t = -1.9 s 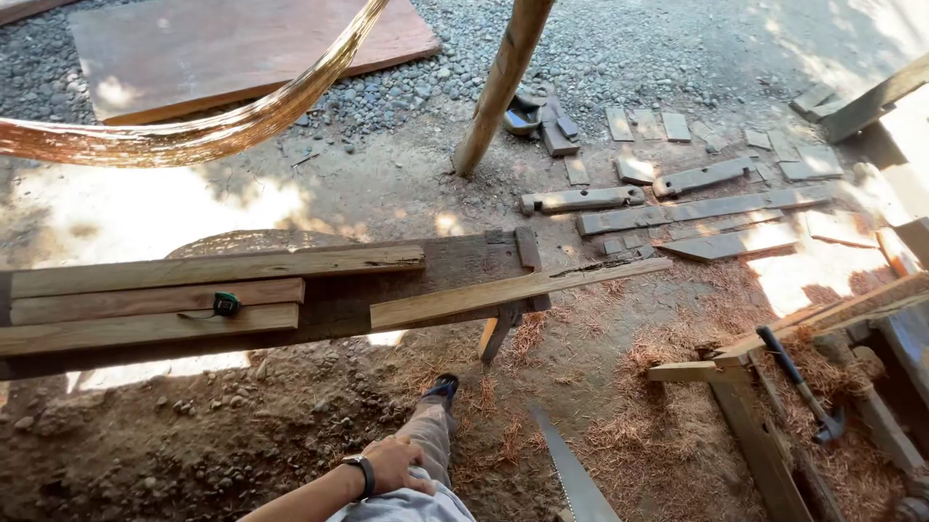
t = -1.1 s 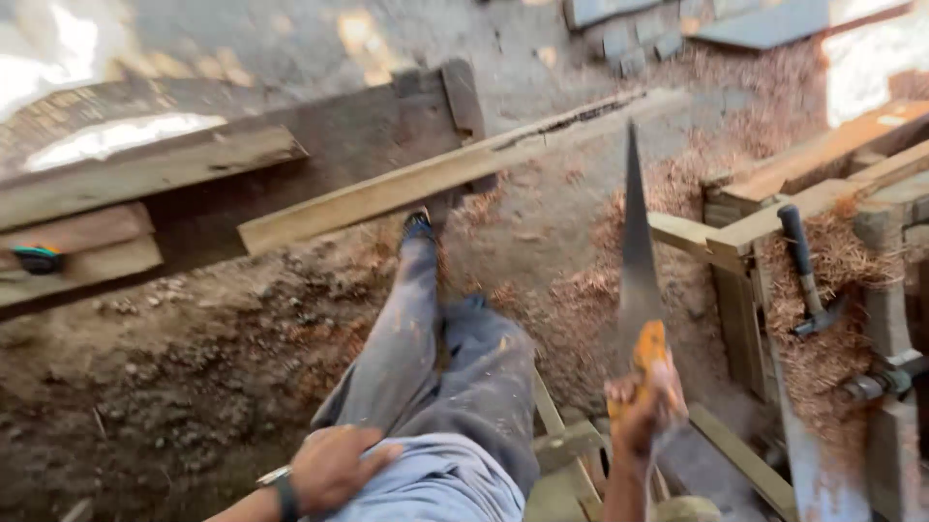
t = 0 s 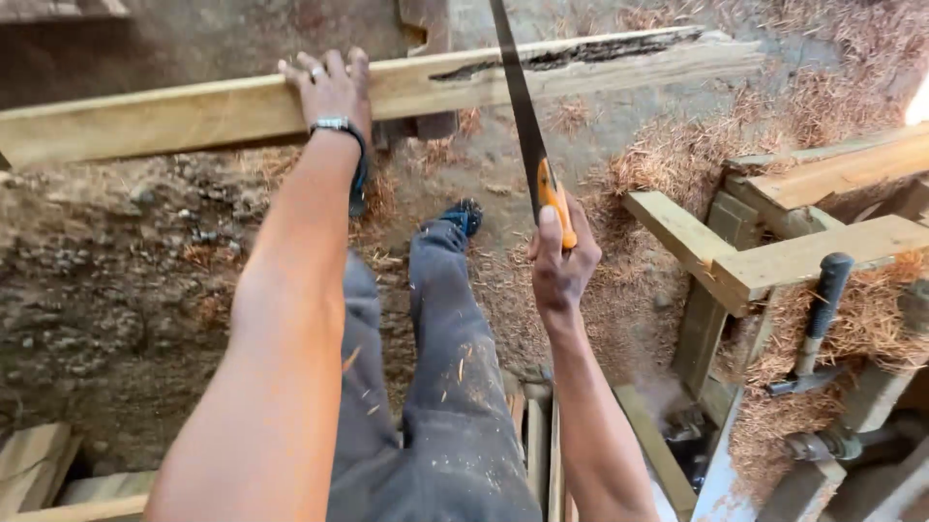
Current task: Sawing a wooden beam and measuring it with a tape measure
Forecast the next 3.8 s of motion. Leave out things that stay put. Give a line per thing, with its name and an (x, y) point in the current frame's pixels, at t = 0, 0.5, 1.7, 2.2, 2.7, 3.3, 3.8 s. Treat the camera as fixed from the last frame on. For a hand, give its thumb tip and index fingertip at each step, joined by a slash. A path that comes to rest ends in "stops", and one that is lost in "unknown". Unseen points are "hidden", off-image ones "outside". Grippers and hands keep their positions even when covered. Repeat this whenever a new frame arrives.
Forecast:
hand saw with orange handle: (525, 123) (501, 105) (543, 261) (486, 9) (532, 263) (547, 254) (533, 220)
left hand: (355, 129)/(356, 60) (480, 53)/(458, 45) (484, 51)/(460, 55) (387, 66)/(360, 79) (378, 62)/(360, 79) stops
right hand: (551, 218)/(551, 194) (527, 215)/(534, 188) (577, 376)/(576, 341) (503, 78)/(511, 67) (561, 370)/(578, 332) (549, 231)/(545, 208) (541, 214)/(543, 188)

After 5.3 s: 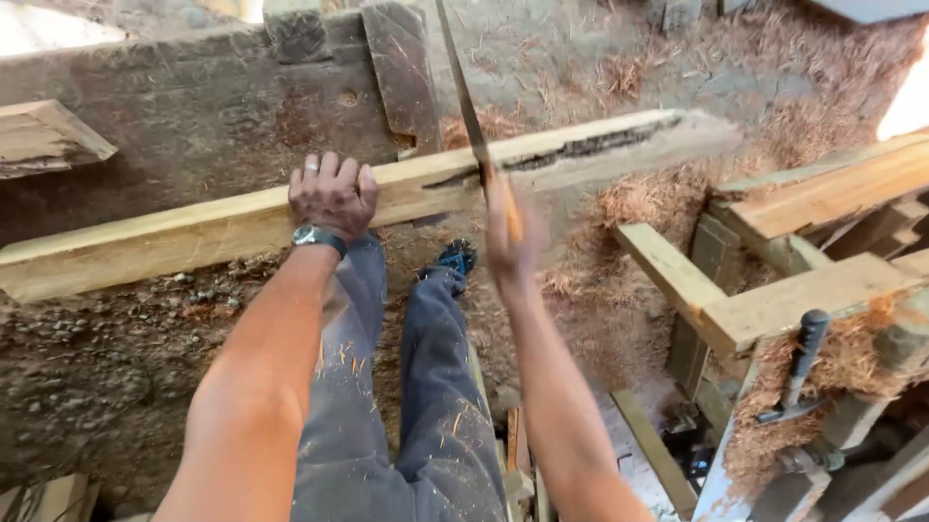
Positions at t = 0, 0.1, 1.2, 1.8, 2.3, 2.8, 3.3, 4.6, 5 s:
hand saw with orange handle: (470, 123) (474, 131) (460, 99) (466, 90) (479, 198) (518, 356) (514, 365) (498, 348) (493, 287)
left hand: (368, 169)/(350, 184) (370, 169)/(350, 183) (366, 171)/(347, 186) (366, 169)/(351, 176) (358, 171)/(346, 177) (362, 168)/(346, 179) (357, 167)/(339, 179) stops
right hand: (492, 225)/(494, 199) (488, 220)/(495, 207) (463, 176)/(476, 165) (480, 164)/(474, 186) (505, 293)/(509, 288) (535, 434)/(543, 412) (525, 473)/(538, 435) (508, 425)/(517, 393) (514, 376)/(512, 343)

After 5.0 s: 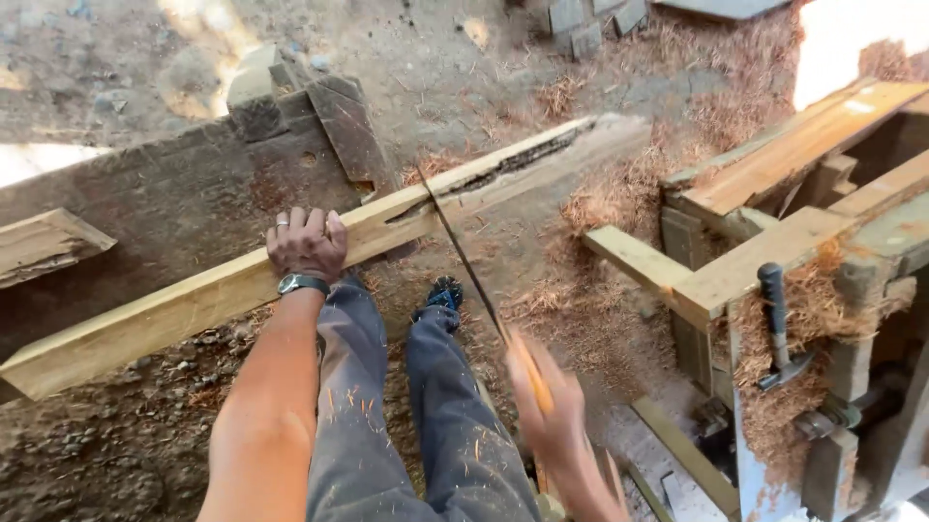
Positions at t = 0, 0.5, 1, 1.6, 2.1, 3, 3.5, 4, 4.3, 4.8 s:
hand saw with orange handle: (476, 283) (428, 193) (401, 148) (396, 152) (421, 188) (458, 272) (424, 195) (417, 180) (408, 175) (478, 318)
left hand: (335, 213)/(320, 225) (334, 216)/(319, 230) (335, 215)/(322, 231) (336, 217)/(322, 234) (335, 217)/(322, 232) (328, 214)/(314, 229) (326, 216)/(312, 231) (334, 218)/(319, 232) (377, 251)/(344, 213) (376, 247)/(353, 205)
right hand: (511, 357)/(505, 331) (440, 247)/(452, 242) (426, 192)/(438, 198) (423, 189)/(436, 203) (466, 268)/(467, 254) (496, 356)/(491, 337) (438, 254)/(444, 241) (445, 242)/(446, 228) (435, 236)/(439, 227) (521, 404)/(517, 373)

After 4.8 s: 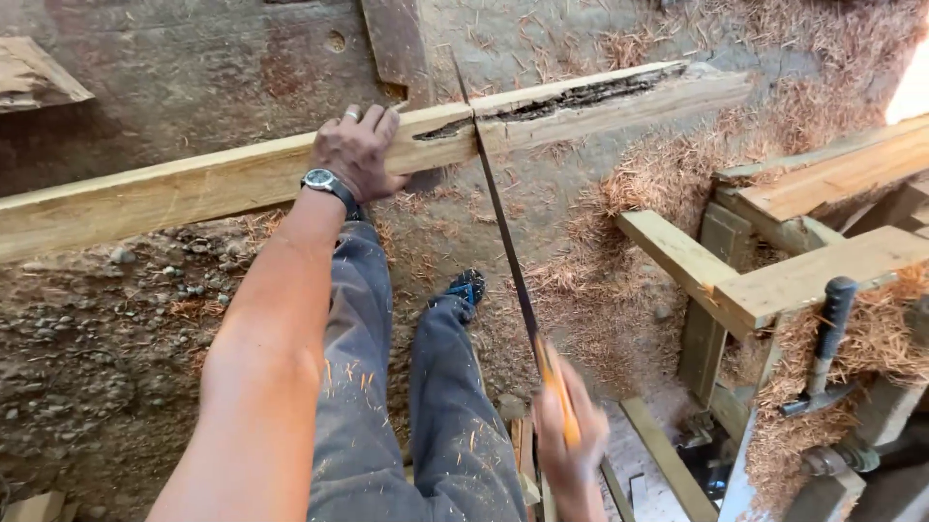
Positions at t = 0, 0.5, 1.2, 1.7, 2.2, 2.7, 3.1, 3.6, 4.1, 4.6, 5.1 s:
hand saw with orange handle: (518, 276) (487, 169) (504, 236) (483, 142) (463, 85) (475, 159) (513, 313) (484, 171) (455, 91) (461, 127) (511, 294)
left hand: (407, 176)/(391, 119) (394, 181)/(386, 116) (394, 174)/(382, 121) (394, 172)/(381, 121) (395, 180)/(382, 122) (402, 186)/(388, 118) (398, 183)/(386, 114) (400, 181)/(385, 119) (398, 183)/(386, 126) (380, 108)/(361, 131) (365, 103)/(366, 120)
right hand: (551, 383)/(552, 347) (496, 232)/(510, 209) (514, 335)/(530, 309) (490, 201)/(493, 184) (467, 146)/(473, 138) (522, 272)/(526, 261) (546, 417)/(542, 382) (506, 253)/(515, 225) (474, 181)/(483, 169) (474, 211)/(481, 181) (540, 406)/(547, 363)

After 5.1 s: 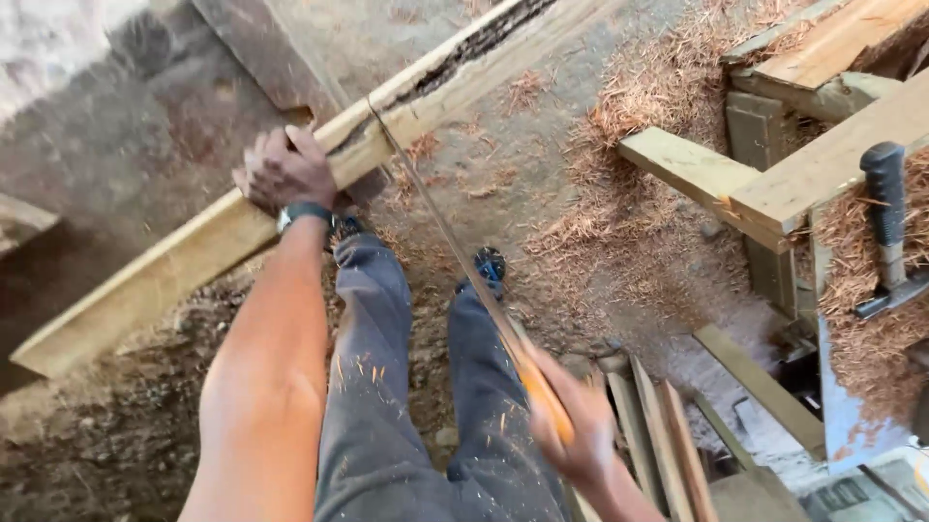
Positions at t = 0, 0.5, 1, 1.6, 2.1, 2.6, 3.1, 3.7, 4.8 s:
hand saw with orange handle: (472, 276) (379, 120) (355, 68) (367, 98) (455, 254) (372, 105) (432, 193) (500, 292) (419, 190)
long pale wooden beam with dark rotten streak: (331, 154) (335, 157) (329, 148) (330, 145) (331, 153) (334, 151) (333, 141) (336, 140) (351, 147)
left hand: (287, 122)/(300, 137) (291, 122)/(298, 143) (296, 128)/(298, 144) (295, 127)/(296, 144) (293, 131)/(298, 150) (302, 127)/(301, 147) (305, 132)/(306, 142) (306, 127)/(308, 139) (326, 132)/(319, 141)
right hand: (529, 385)/(526, 338) (404, 211)/(416, 175) (378, 150)/(391, 126) (398, 165)/(404, 149) (501, 365)/(515, 326) (438, 212)/(436, 181) unknown

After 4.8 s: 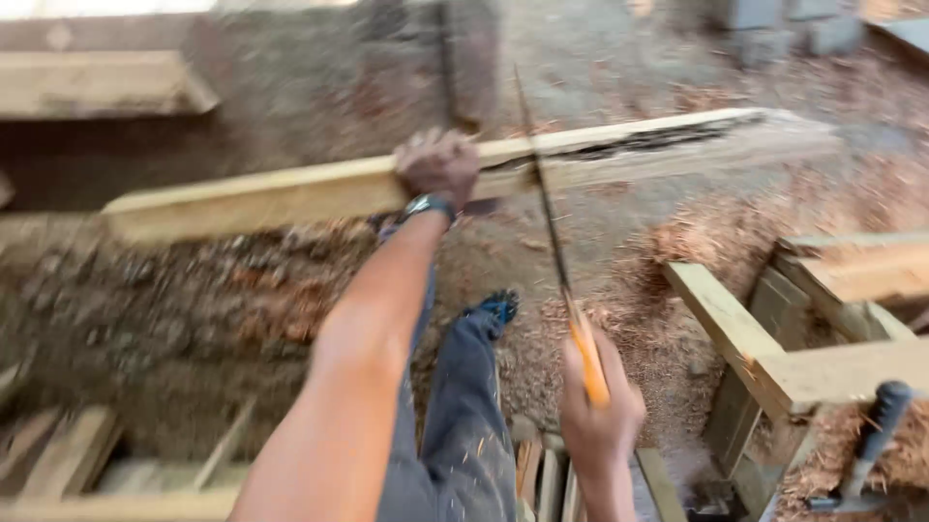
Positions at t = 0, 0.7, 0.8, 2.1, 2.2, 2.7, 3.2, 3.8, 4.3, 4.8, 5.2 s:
hand saw with orange handle: (555, 244) (567, 312) (565, 309) (548, 273) (540, 190) (517, 171) (571, 277) (550, 209) (549, 152) (519, 150) (529, 154)
long pale wooden beam with dark rotten streak: (479, 168) (487, 169) (481, 159) (456, 162) (447, 166) (438, 146) (438, 140) (448, 157) (448, 146) stops
left hand: (467, 147)/(456, 150) (466, 133)/(461, 145) (463, 137)/(458, 149) (433, 129)/(432, 147) (431, 133)/(429, 150) (418, 119)/(411, 133) (422, 117)/(420, 130) (436, 123)/(425, 140) (434, 122)/(423, 136) stops
right hand: (563, 347)/(582, 324) (573, 374)/(575, 365) unknown

